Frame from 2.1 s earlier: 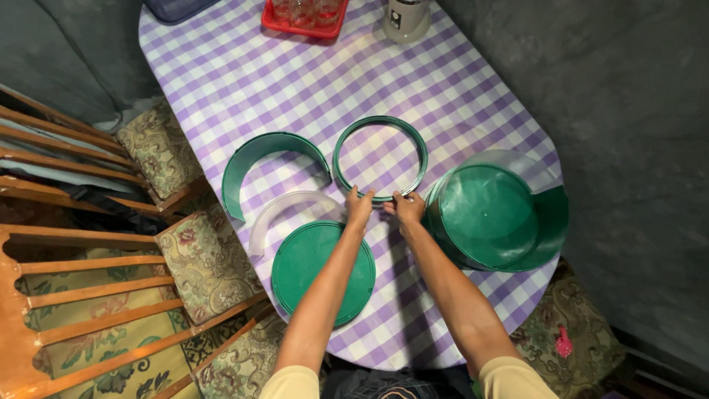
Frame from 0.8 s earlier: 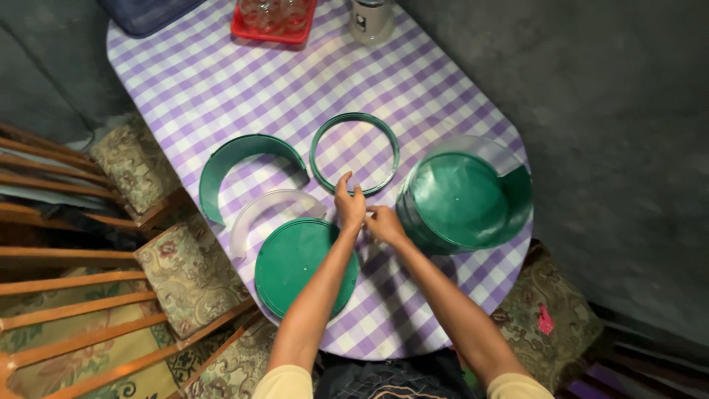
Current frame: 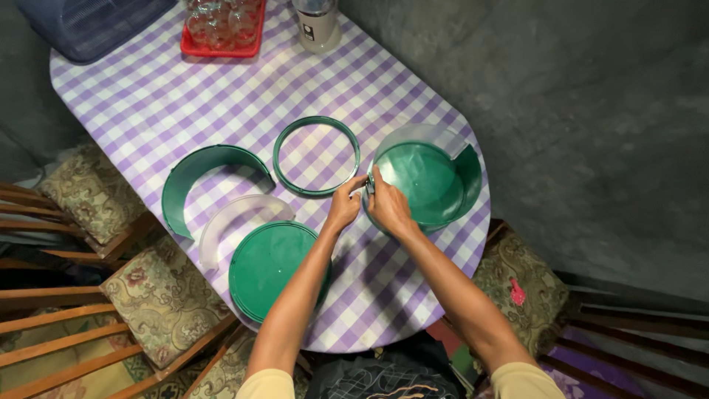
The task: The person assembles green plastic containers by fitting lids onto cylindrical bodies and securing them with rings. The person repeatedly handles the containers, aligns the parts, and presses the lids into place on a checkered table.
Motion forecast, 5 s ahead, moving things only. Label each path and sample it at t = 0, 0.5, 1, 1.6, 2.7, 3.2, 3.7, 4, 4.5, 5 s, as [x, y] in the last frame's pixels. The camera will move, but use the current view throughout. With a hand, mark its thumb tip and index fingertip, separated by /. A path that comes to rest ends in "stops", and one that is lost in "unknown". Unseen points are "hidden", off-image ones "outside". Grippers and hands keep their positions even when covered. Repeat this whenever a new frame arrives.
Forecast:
translucent curved panel: [419, 135] [411, 135] [383, 104] [253, 144] [235, 216] stops
green curved panel: [439, 217] [439, 217] [439, 217] [439, 217] [439, 217] [439, 217] [439, 217] [439, 217] [445, 203] [432, 192]
green cylindrical container: [418, 185] [418, 185] [418, 185] [418, 185] [418, 185] [418, 185] [418, 185] [418, 185] [400, 197] [402, 212]
left hand: [357, 194]/[366, 176] [359, 208]/[366, 199] [338, 171]/[338, 162] [251, 200]/[247, 185] [207, 268]/[199, 267] [207, 266]/[197, 268] [282, 212]/[283, 211] [353, 184]/[345, 172] [364, 216]/[350, 195] [402, 266]/[386, 258]
right hand: [373, 197]/[378, 166] [365, 181]/[378, 175] [361, 171]/[359, 152] [279, 236]/[274, 202] [276, 205]/[280, 203] [283, 206]/[283, 198] [319, 191]/[324, 188] [438, 169]/[460, 151] [454, 169]/[451, 153] [416, 156]/[407, 143]

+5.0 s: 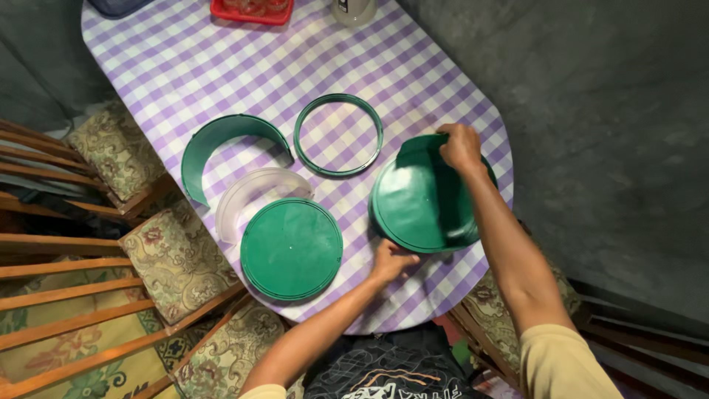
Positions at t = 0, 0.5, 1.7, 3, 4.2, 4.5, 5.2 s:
green curved panel: [460, 186] [456, 159] [448, 150] [444, 149] [408, 144] [402, 164] [409, 180]
green cylindrical container: [423, 203] [430, 213] [435, 204] [436, 205] [421, 197] [435, 200] [453, 201]
left hand: [417, 258]/[402, 247] [424, 256]/[419, 259] [392, 215]/[377, 188] [391, 209]/[384, 192] [407, 232]/[369, 214] [450, 271]/[404, 241] [406, 226]/[395, 192]
right hand: [448, 147]/[440, 132] [404, 171]/[394, 168] [379, 202]/[393, 207] [371, 209]/[385, 211] [464, 197]/[474, 193] [476, 183]/[481, 164] [414, 224]/[409, 188]

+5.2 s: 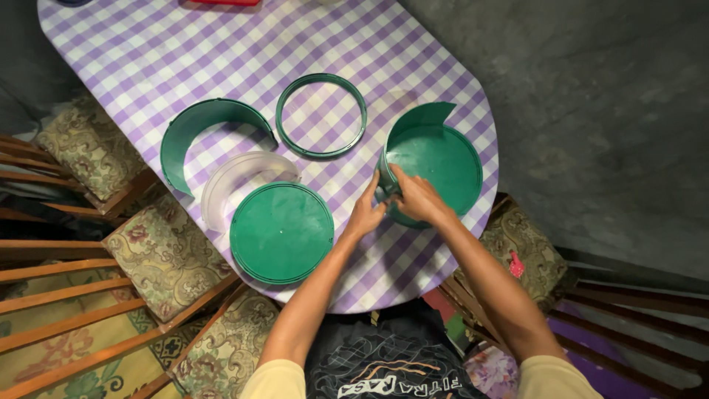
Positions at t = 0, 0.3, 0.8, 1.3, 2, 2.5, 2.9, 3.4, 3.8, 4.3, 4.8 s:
green curved panel: [388, 155] [391, 181] [408, 197] [414, 201] [431, 204] [434, 201] [441, 201] [437, 200] [422, 186] stops
green cylindrical container: [433, 173] [432, 172] [439, 167] [439, 169] [443, 165] [441, 165] [441, 165] [442, 165] [403, 144] stops
left hand: [389, 202]/[375, 169] [404, 225]/[380, 191] [404, 211]/[383, 176] [403, 208]/[380, 175] [422, 214]/[391, 167] [424, 216]/[389, 168] [396, 200]/[387, 171] [371, 188]/[371, 175] [367, 199]/[348, 167] [384, 191]/[347, 154] [388, 198]/[353, 158]
right hand: [395, 198]/[388, 163] [414, 208]/[395, 182] [425, 221]/[420, 182] [402, 193]/[405, 181] [413, 200]/[422, 193] [412, 197]/[419, 187] [411, 198]/[417, 174] [404, 172]/[402, 149] [391, 189]/[373, 164] [378, 193]/[385, 182] [377, 195]/[387, 187]

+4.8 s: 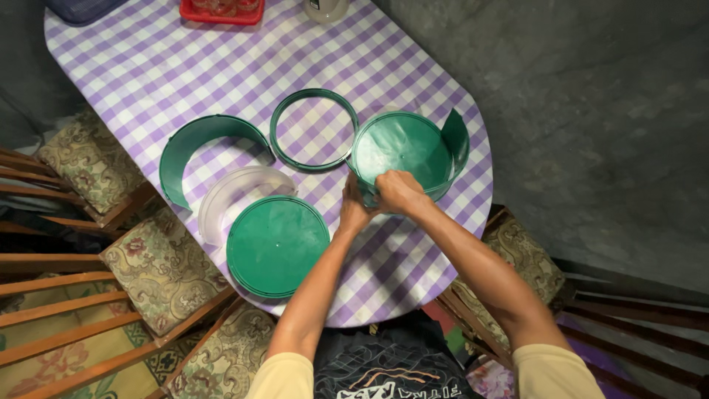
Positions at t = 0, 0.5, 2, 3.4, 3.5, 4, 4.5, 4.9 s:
green curved panel: [419, 196] [420, 199] [337, 149] [169, 101] [167, 97] [168, 112] stops
green cylindrical container: [401, 157] [403, 161] [392, 143] stops
left hand: [386, 207]/[353, 168] [391, 211]/[351, 171] [208, 179]/[188, 169] [137, 174]/[128, 170] [140, 167]/[129, 162] [146, 179]/[140, 169] [163, 178]/[147, 172] [161, 176]/[144, 171]
right hand: [376, 203]/[386, 196] [379, 202]/[386, 195] [361, 213]/[347, 219] [243, 124]/[242, 113] [239, 115]/[238, 105] [231, 114]/[233, 107] [236, 128]/[238, 116] [235, 130]/[238, 117]

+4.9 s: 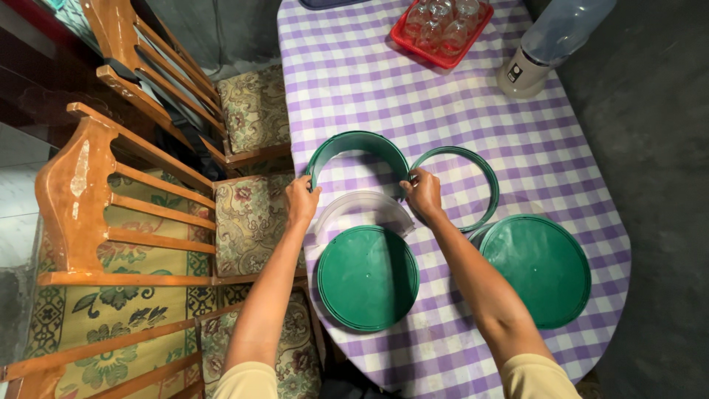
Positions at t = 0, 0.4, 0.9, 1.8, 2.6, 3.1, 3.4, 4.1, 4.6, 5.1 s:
green curved panel: [358, 141] [359, 142] [360, 144] [361, 144] [374, 148] stops
green cylindrical container: [533, 270] [533, 270] [533, 270] [533, 270] [533, 270] [537, 277] [533, 282] [528, 311] [522, 301] [531, 294]
left hand: [320, 188]/[310, 177] [312, 191]/[303, 176] [316, 188]/[312, 183] [316, 190]/[303, 191] [468, 275]/[471, 256] [492, 281]/[488, 261] [491, 311]/[481, 283] [490, 309]/[490, 310] [470, 291]/[467, 279] [483, 305]/[474, 293]
right hand: [402, 184]/[410, 174] [407, 189]/[413, 168] [405, 193]/[412, 183] [408, 195]/[419, 190] [567, 282]/[587, 272] [584, 329]/[594, 331] [585, 332]/[598, 324] [573, 322]/[612, 322] [574, 317]/[604, 319] [576, 313]/[596, 312]

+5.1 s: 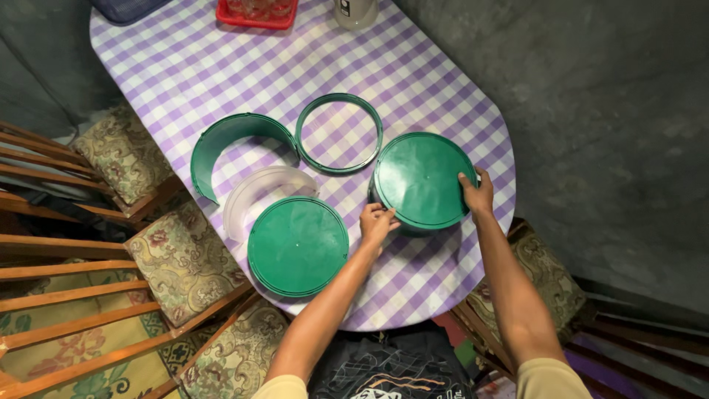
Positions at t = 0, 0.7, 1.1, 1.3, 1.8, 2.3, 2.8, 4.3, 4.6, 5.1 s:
green cylindrical container: [424, 181] [429, 186] [433, 187] [433, 188] [435, 186] [436, 186] [434, 188] [436, 182] [439, 175] [441, 172]
left hand: [393, 210]/[384, 206] [407, 227]/[397, 223] [397, 225]/[396, 220] [396, 224]/[395, 220] [399, 222]/[398, 218] [400, 227]/[398, 223] [399, 229]/[399, 225] [396, 219]/[402, 214] [400, 211]/[408, 204] [406, 206]/[411, 202]
right hand: [460, 176]/[476, 168] [465, 185]/[483, 169] [431, 206]/[440, 191] [404, 232]/[405, 218] [407, 226]/[408, 218] [405, 234]/[411, 223] [408, 234]/[409, 222] [404, 226]/[400, 203] [412, 222]/[407, 196] [414, 218]/[406, 182]

